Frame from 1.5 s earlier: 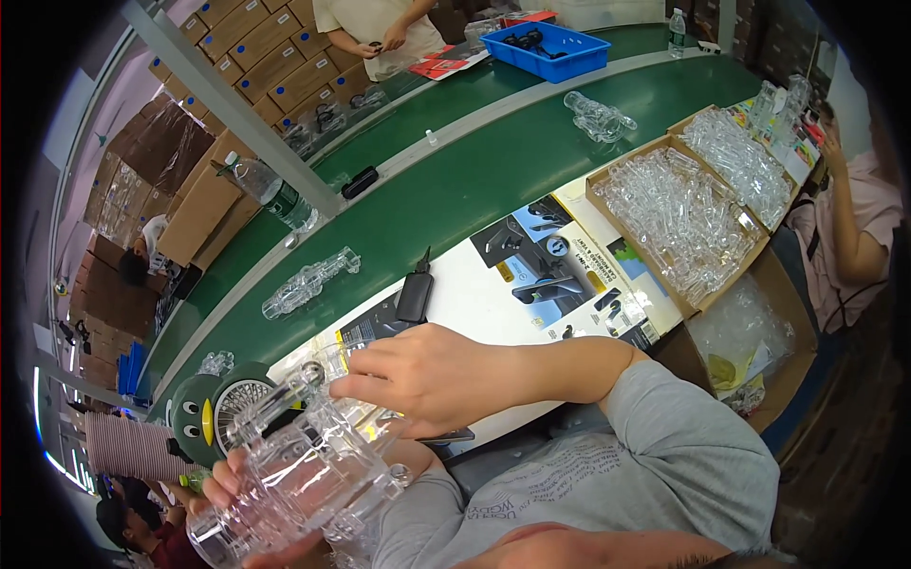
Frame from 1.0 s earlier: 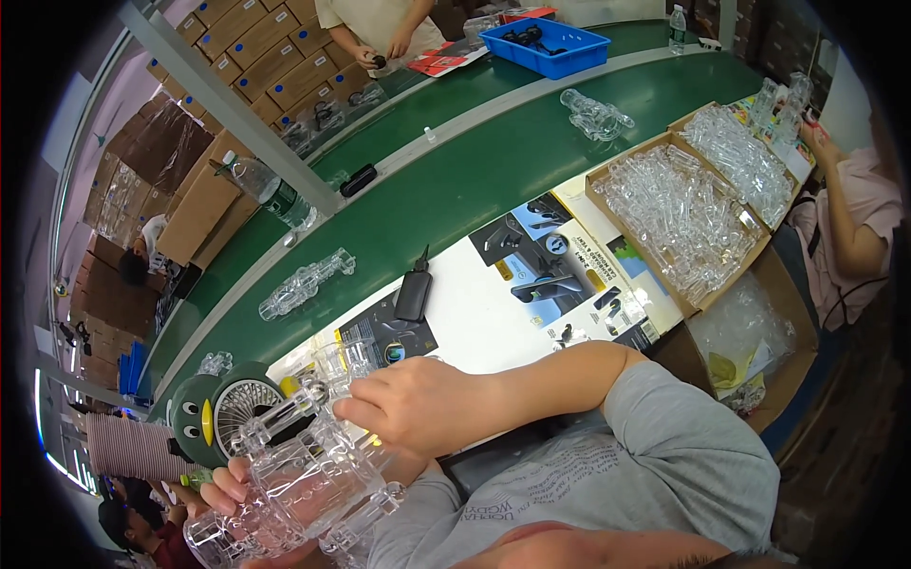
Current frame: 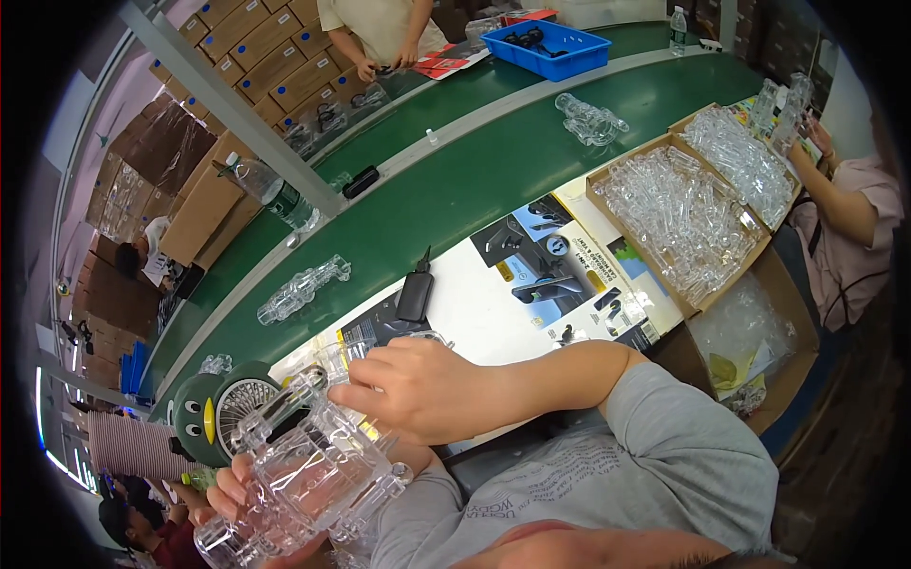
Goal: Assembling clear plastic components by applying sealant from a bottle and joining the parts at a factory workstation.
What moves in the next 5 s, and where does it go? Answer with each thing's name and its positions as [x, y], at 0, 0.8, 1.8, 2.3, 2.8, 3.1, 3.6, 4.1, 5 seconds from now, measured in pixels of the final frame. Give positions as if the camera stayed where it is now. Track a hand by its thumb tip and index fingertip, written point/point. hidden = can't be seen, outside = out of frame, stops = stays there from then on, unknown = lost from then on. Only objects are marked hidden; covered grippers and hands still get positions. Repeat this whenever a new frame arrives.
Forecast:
clear plastic assembly with side tubes: [316, 467] [479, 175] [437, 201] stops
clear plastic cup-shaped part: hidden [335, 348] [317, 369] [262, 348] [195, 363] [196, 361] [213, 334] [386, 232] [450, 240]
black sealant bottle with nozzle: [414, 296] [414, 296] [414, 296] [414, 296] [420, 285] [418, 284] [393, 239] [514, 158] [575, 179]
left hand: [257, 568]/[193, 488] [208, 405]/[185, 400] [232, 396]/[210, 373] [348, 342]/[298, 301] [275, 335]/[234, 321] [273, 336]/[233, 323] [300, 304]/[250, 283] [428, 247]/[403, 219] [488, 265]/[459, 218]
right hand: [388, 412]/[346, 384] [525, 175]/[511, 153] [370, 380]/[347, 371] [343, 283]/[346, 290] [435, 300]/[405, 303] [434, 302]/[406, 304] [397, 265]/[386, 225] [548, 104]/[513, 123] [624, 116]/[583, 132]

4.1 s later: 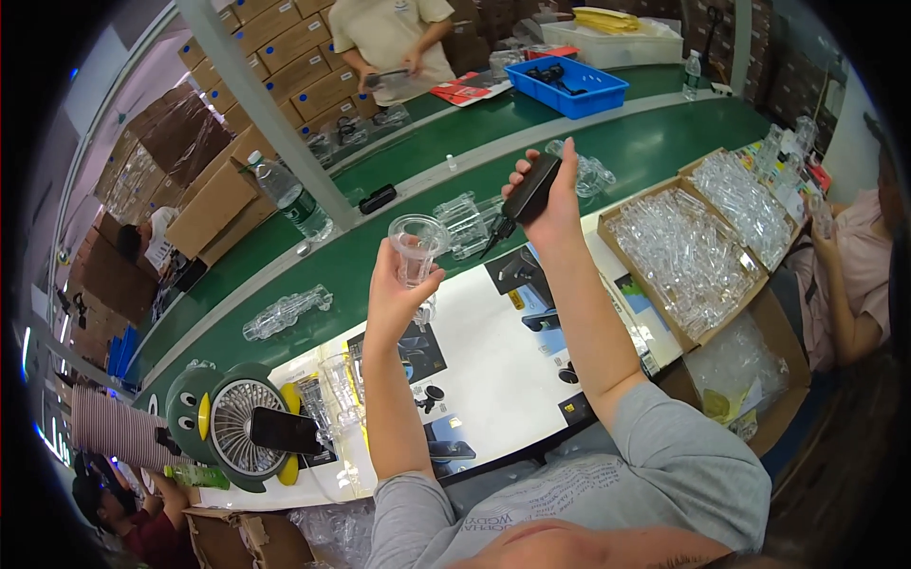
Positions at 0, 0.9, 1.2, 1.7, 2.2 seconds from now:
clear plastic cup-shaped part: [417, 250] [480, 263] [470, 259] [475, 262] [480, 265]
black sealant bottle with nozzle: [530, 191] [590, 214] [591, 223] stops
left hand: [441, 271]/[418, 241] [498, 293]/[473, 245] [496, 275]/[466, 240] unknown
right hand: [566, 141]/[531, 156] [640, 158]/[602, 171] [647, 165]/[608, 182] [642, 169]/[613, 192] [641, 168]/[614, 191]

